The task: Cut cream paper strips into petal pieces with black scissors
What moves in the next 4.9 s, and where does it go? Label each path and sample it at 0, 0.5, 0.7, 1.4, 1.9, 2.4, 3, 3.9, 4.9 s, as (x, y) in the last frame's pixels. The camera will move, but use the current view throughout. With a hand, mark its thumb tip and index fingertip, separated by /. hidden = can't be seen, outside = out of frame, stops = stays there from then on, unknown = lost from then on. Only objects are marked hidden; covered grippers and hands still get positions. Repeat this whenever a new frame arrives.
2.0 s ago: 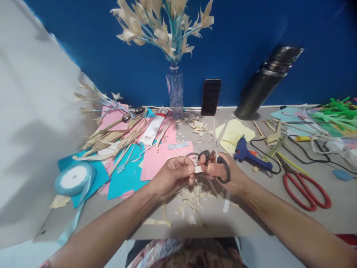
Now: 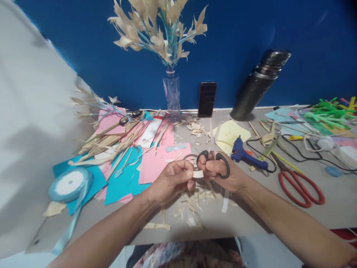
black-handled scissors: (214, 153) (213, 151) (208, 155) (211, 153) (209, 155) (214, 151) (214, 149) (200, 159) (197, 163)
small cream paper strip: (198, 174) (196, 169) (194, 172) (198, 170) (195, 172) (196, 165) (195, 167) (175, 154) (178, 156)
left hand: (195, 174)/(192, 175) (194, 169)/(190, 173) (196, 170)/(191, 176) (195, 168)/(191, 173) (197, 173)/(188, 178) (195, 166)/(190, 172) (193, 168)/(189, 172) (179, 157)/(178, 157) (178, 158)/(176, 159)
right hand: (207, 166)/(204, 169) (206, 162)/(202, 166) (195, 172)/(197, 168) (203, 168)/(201, 168) (194, 174)/(198, 168) (198, 167)/(198, 162) (203, 162)/(199, 163) (190, 180)/(194, 178) (196, 176)/(194, 178)

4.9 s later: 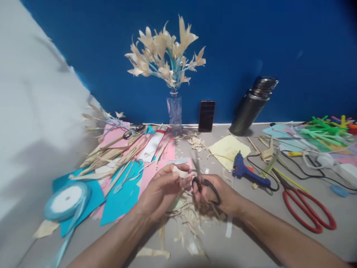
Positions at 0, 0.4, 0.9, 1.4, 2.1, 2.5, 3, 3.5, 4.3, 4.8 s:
black-handled scissors: (199, 179) (193, 187) (192, 191) (192, 190) (192, 192) (192, 194) (191, 193) (209, 175) (215, 172) (191, 194)
small cream paper strip: (181, 172) (177, 171) (175, 173) (173, 171) (171, 171) (172, 173) (172, 177) (183, 184) (192, 181) (175, 174)
left hand: (181, 174)/(178, 176) (178, 173)/(171, 173) (177, 175)/(170, 172) (177, 175)/(168, 170) (175, 175)/(168, 177) (176, 177)/(172, 179) (176, 182)/(172, 183) (186, 185)/(182, 186) (191, 181)/(187, 184) (174, 175)/(171, 177)
right hand: (198, 194)/(196, 196) (191, 213)/(196, 211) (190, 212)/(197, 215) (191, 211)/(201, 217) (192, 212)/(202, 218) (191, 214)/(202, 219) (192, 214)/(204, 220) (195, 190)/(195, 183) (196, 183)/(200, 179) (192, 219)/(194, 221)

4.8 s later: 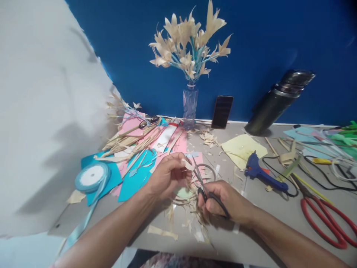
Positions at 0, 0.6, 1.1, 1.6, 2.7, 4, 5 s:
black-handled scissors: (202, 185) (201, 183) (201, 182) (222, 173) (202, 182) (203, 182) (206, 190)
small cream paper strip: (188, 165) (186, 163) (185, 162) (203, 181) (192, 164) (190, 164) (186, 167)
left hand: (187, 166)/(184, 167) (188, 165)/(183, 166) (188, 164)/(182, 166) (205, 183)/(202, 182) (195, 166)/(190, 170) (192, 168)/(187, 167) (188, 172)/(185, 172)
right hand: (205, 207)/(203, 211) (198, 205)/(208, 210) (199, 203)/(209, 210) (203, 187)/(208, 182) (202, 198)/(208, 209) (202, 199)/(214, 213) (208, 212)/(218, 219)

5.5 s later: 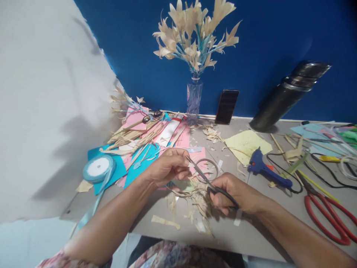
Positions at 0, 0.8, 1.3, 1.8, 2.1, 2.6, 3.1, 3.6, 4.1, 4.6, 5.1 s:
black-handled scissors: (209, 183) (209, 180) (210, 179) (210, 179) (214, 173) (222, 165) (232, 165) (230, 167) (227, 161) (228, 161) (224, 161)
small cream paper strip: (190, 162) (190, 158) (190, 157) (190, 157) (190, 155) (197, 162) (210, 176) (210, 178) (205, 164) (210, 167) (207, 164)
left hand: (192, 165)/(188, 165) (191, 158)/(186, 158) (192, 157)/(185, 159) (192, 155)/(186, 160) (193, 154)/(188, 158) (196, 162)/(192, 165) (210, 174)/(205, 177) (209, 178)/(205, 178) (204, 166)/(199, 166) (208, 170)/(203, 169) (210, 169)/(202, 170)
right hand: (211, 201)/(221, 210) (210, 200)/(221, 207) (211, 196)/(222, 205) (210, 198)/(223, 205) (213, 184)/(217, 197) (212, 182)/(211, 181) (212, 180)/(216, 172) (211, 182)/(216, 175) (211, 172)/(215, 173) (210, 175)/(212, 167) (210, 171)/(211, 172)

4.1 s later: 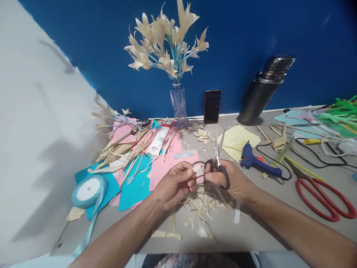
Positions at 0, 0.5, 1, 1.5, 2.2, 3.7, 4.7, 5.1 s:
black-handled scissors: (218, 162) (218, 162) (214, 163) (198, 179) (199, 179) (198, 178) (218, 169) (221, 167)
small cream paper strip: (196, 169) (202, 170) (198, 169) (185, 159) (187, 163) (188, 164) (204, 185) (204, 183)
left hand: (195, 171)/(191, 172) (200, 174)/(195, 173) (201, 173)/(195, 175) (191, 166)/(184, 168) (193, 167)/(187, 169) (193, 168)/(186, 171) (209, 188)/(202, 188) (205, 187)/(200, 188)
right hand: (203, 176)/(208, 175) (202, 179)/(205, 170) (201, 175)/(204, 175) (190, 196)/(204, 196) (191, 192)/(203, 194) (193, 190)/(201, 197) (203, 189)/(206, 179) (206, 185)/(206, 177)

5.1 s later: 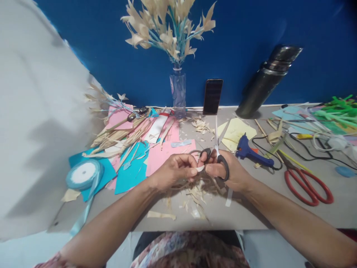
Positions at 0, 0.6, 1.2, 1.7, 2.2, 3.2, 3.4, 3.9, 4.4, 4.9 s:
black-handled scissors: (218, 153) (219, 144) (219, 146) (221, 149) (220, 150) (196, 166) (195, 166) (195, 166) (195, 165) (204, 159)
small cream paper strip: (200, 169) (190, 156) (197, 152) (203, 164) (202, 166) (185, 149) (185, 149) (185, 150) (185, 149) (188, 152)
left hand: (201, 172)/(195, 173) (194, 160)/(190, 164) (197, 155)/(194, 158) (203, 164)/(199, 165) (203, 165)/(200, 167) (189, 152)/(183, 152) stops
right hand: (202, 169)/(202, 164) (206, 158)/(208, 159) (204, 163)/(207, 159) (203, 164)/(207, 157) (204, 165)/(206, 158) (196, 179)/(196, 190) (194, 181)/(198, 191) (192, 181)/(201, 190) (193, 180)/(203, 189) (193, 171)/(202, 178)

